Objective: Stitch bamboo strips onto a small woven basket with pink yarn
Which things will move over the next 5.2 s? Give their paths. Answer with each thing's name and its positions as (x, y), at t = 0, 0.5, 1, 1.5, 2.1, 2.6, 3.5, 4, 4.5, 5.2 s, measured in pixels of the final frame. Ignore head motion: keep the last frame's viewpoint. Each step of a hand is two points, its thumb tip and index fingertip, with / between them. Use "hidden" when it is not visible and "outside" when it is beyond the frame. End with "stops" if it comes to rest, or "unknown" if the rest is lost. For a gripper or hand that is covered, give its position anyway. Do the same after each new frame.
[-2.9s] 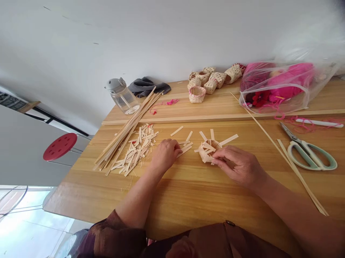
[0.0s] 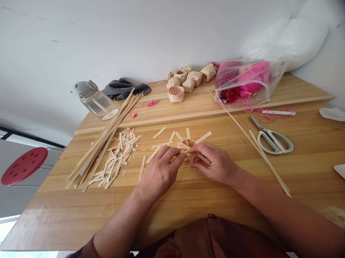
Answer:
small woven basket with protruding strips: (188, 149) (186, 147) (188, 145) (196, 161) (194, 174) (194, 173) (194, 172) (193, 173) stops
left hand: (179, 161)/(187, 156) (177, 161)/(186, 156) (181, 159)/(186, 160) (188, 170)/(194, 169) (186, 183)/(194, 181) (183, 180)/(198, 177) (188, 182)/(193, 178) (185, 187)/(192, 185) (180, 190)/(190, 185) (184, 191)/(190, 187)
right hand: (193, 163)/(191, 154) (192, 163)/(189, 152) (195, 156)/(189, 153) (202, 169)/(201, 171) (207, 184)/(194, 186) (203, 184)/(196, 185) (199, 184)/(194, 187) (199, 185)/(192, 187) (200, 187)/(191, 189) (198, 187)/(194, 191)

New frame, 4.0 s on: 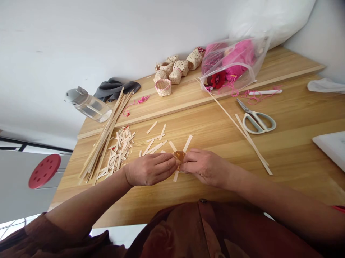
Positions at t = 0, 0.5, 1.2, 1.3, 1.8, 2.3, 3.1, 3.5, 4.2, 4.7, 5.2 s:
small woven basket with protruding strips: (180, 159) (178, 159) (178, 159) (177, 160) (178, 160) (177, 164) (176, 165) (175, 168) (175, 171) (173, 173) (170, 171)
left hand: (171, 172)/(178, 169) (168, 174)/(177, 170) (170, 175)/(178, 171) (170, 175)/(178, 171) (171, 171)/(180, 171) (177, 180)/(181, 177) (175, 178)/(179, 178) (167, 167)/(169, 163) (170, 162)/(173, 158) unknown
right hand: (186, 168)/(181, 172) (186, 170)/(180, 173) (185, 170)/(183, 174) (184, 171)/(182, 174) (185, 170)/(181, 173) (187, 173)/(184, 177) (185, 174)/(182, 177) (185, 176)/(183, 181) (184, 180)/(178, 184) (185, 181)/(178, 185) (183, 183)/(174, 178)

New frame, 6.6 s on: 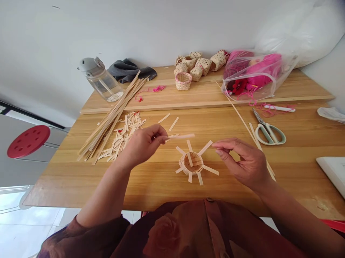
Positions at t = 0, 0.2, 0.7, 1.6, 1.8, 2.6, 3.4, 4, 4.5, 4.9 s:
short flat bamboo strip: (182, 136) (193, 154) (193, 158) (193, 158) (194, 160) (197, 155) (184, 135) stops
short flat bamboo strip: hidden hidden hidden hidden hidden (172, 137) (164, 139) (164, 139) (171, 139) (164, 142)
left hand: (164, 137)/(164, 139) (175, 148)/(175, 151) (181, 149)/(181, 151) (180, 151)/(185, 148) (181, 152)/(184, 151) (166, 141)/(168, 137) (152, 141)/(151, 138) (150, 138)/(152, 138) (159, 141)/(161, 143) (169, 152)/(174, 150)
right hand: (218, 152)/(213, 147) (211, 156)/(205, 150) (213, 165)/(202, 167) (218, 168)/(204, 168) (218, 169)/(204, 169) (224, 168)/(208, 167) (196, 142)/(188, 143) (200, 148)/(192, 146) (203, 151)/(195, 149) (205, 152)/(198, 147)

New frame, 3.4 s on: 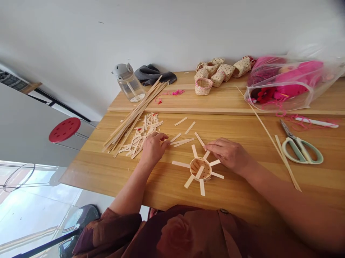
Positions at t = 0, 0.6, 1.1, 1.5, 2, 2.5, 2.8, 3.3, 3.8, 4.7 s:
small woven basket with protruding strips: (200, 169) (200, 169) (200, 169) (200, 169) (199, 169) (200, 170) (200, 170) (200, 170) (204, 178) (208, 187)
left hand: (167, 142)/(167, 139) (166, 139)/(168, 139) (174, 143)/(176, 145) (186, 155)/(192, 154) (188, 168)/(194, 167) (192, 176)/(197, 172) (200, 184)/(197, 181) (204, 191)/(206, 182) (202, 196)/(208, 193) (209, 208)/(206, 206)
right hand: (212, 149)/(204, 148) (218, 156)/(209, 153) (220, 158)/(211, 155) (224, 160)/(216, 154) (219, 171)/(210, 168) (232, 164)/(221, 165) (235, 170)/(225, 169) (236, 176)/(228, 174) (223, 184)/(214, 187) (225, 201)/(222, 207)

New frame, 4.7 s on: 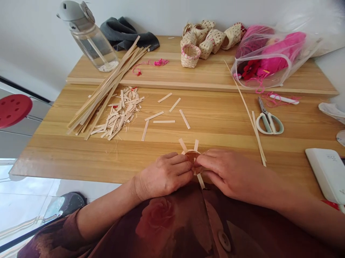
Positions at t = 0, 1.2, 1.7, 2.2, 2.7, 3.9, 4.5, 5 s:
small woven basket with protruding strips: (192, 161) (196, 163) (194, 161) (196, 166) (195, 166) (191, 169) stops
left hand: (192, 178)/(190, 176) (196, 183)/(186, 184) (193, 180)/(189, 180) (186, 183)/(190, 180) (192, 189)/(197, 180) (174, 184)/(188, 179) stops

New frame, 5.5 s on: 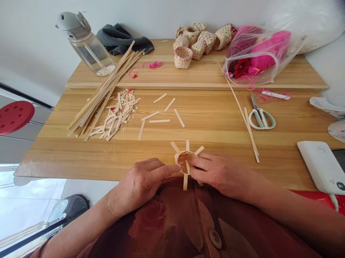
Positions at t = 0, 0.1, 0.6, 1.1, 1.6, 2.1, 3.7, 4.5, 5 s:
left hand: (165, 173)/(182, 166) (165, 170)/(175, 159) (186, 166)/(187, 159) (181, 168)/(184, 166) (185, 170)/(184, 172) (174, 169)/(174, 171) (176, 171)/(181, 166) (184, 175)/(178, 177) (185, 175)/(190, 172)
right hand: (199, 175)/(190, 177) (199, 174)/(189, 175) (199, 171)/(188, 168) (199, 168)/(188, 161) (198, 170)/(187, 167) (199, 173)/(192, 175) unknown

